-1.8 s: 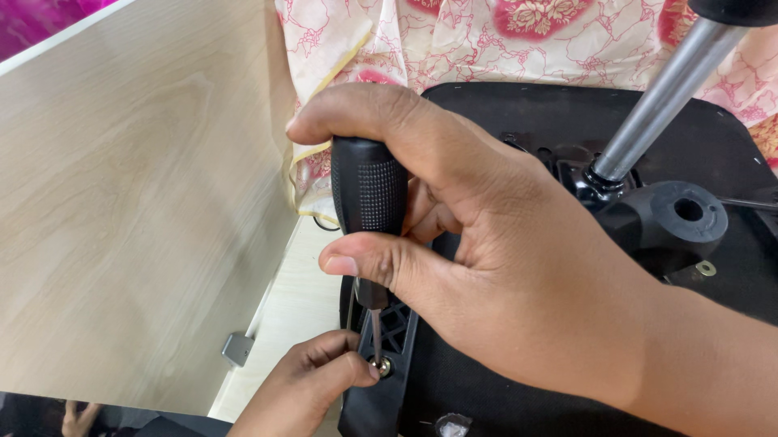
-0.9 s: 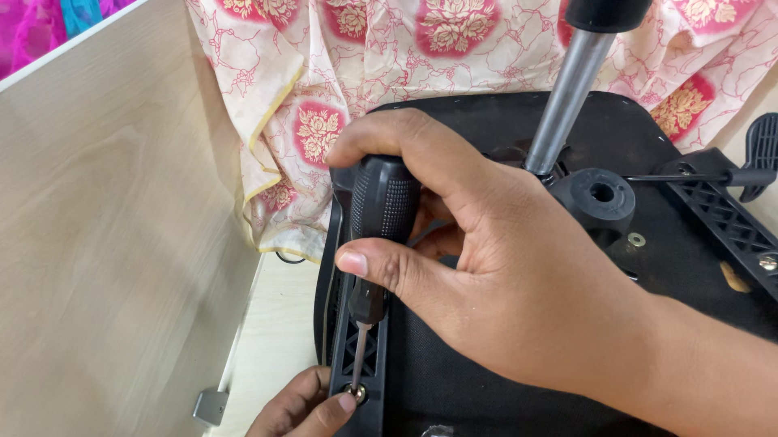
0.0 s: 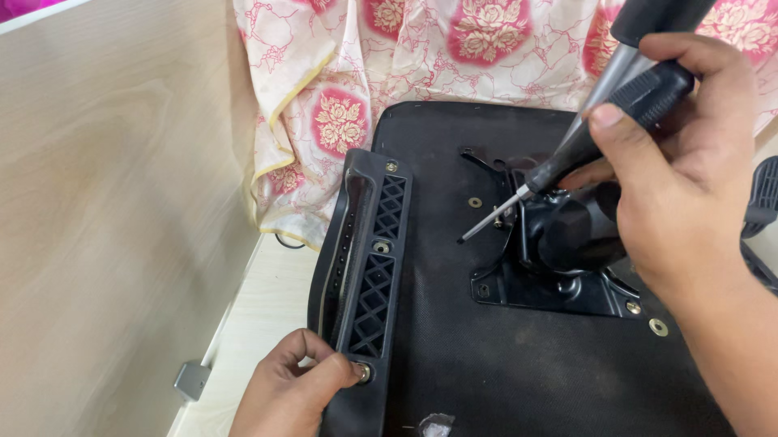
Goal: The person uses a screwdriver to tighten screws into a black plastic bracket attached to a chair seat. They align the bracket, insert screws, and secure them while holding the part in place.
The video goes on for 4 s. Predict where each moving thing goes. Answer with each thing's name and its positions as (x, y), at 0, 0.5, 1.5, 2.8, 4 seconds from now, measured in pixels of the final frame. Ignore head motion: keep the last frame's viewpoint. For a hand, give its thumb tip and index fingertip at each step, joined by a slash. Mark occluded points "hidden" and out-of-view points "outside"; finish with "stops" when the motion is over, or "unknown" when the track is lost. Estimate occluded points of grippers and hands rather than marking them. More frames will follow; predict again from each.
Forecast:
black-handled screwdriver: (581, 146) (625, 143) (634, 130) (608, 134) (611, 133)
black plastic armrest bracket: (368, 291) (378, 289) (379, 291) (376, 302) (381, 300)
left hand: (354, 358)/(335, 372) (372, 353)/(354, 367) (380, 360)/(362, 330) (379, 354)/(395, 355) (378, 367)/(382, 334)
right hand: (613, 109)/(666, 49) (636, 159)/(668, 126) (659, 121)/(641, 123) (671, 124)/(620, 160) (671, 120)/(628, 155)

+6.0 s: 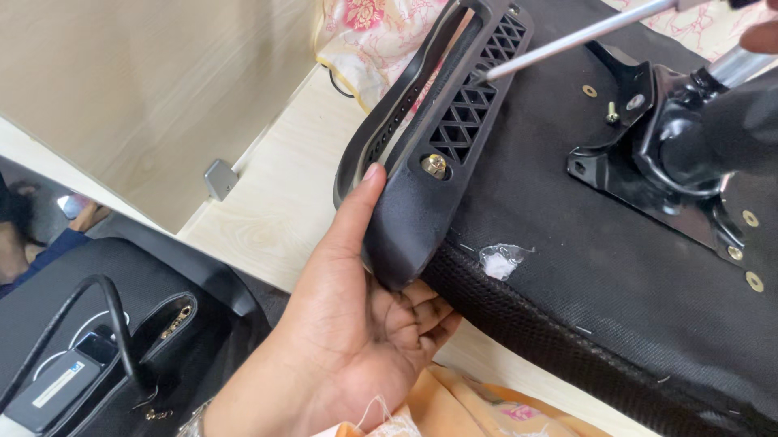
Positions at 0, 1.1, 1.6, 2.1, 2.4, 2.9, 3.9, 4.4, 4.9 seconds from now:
black-handled screwdriver: hidden hidden hidden (579, 18) (586, 28) (634, 37) outside outside (617, 1)
black plastic armrest bracket: (444, 121) (446, 130) (443, 132) (439, 138) (435, 148) (433, 145) (419, 145) (419, 154) (424, 152)
brass screw: (434, 165) (434, 165) (434, 165) (437, 178) (440, 186) (450, 169) (454, 153) (453, 168) (450, 163)
left hand: (373, 170)/(432, 216) (379, 179)/(445, 222) (380, 186)/(451, 223) (376, 196)/(449, 239) (374, 205)/(443, 241) (368, 196)/(443, 233) (350, 195)/(418, 233) (356, 200)/(427, 242) (361, 204)/(431, 241)

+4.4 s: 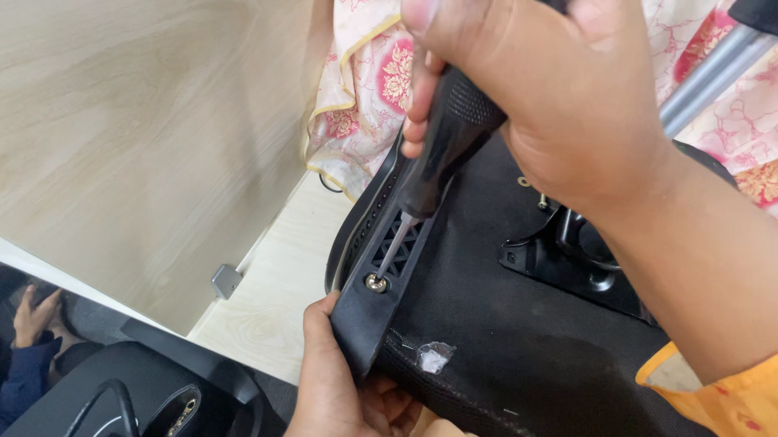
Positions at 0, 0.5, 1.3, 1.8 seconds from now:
black-handled screwdriver: (444, 146) (465, 167) (449, 139) (460, 142)
right hand: (426, 2)/(418, 40) outside/(499, 6) (509, 38)/(477, 37) (472, 119)/(456, 42)

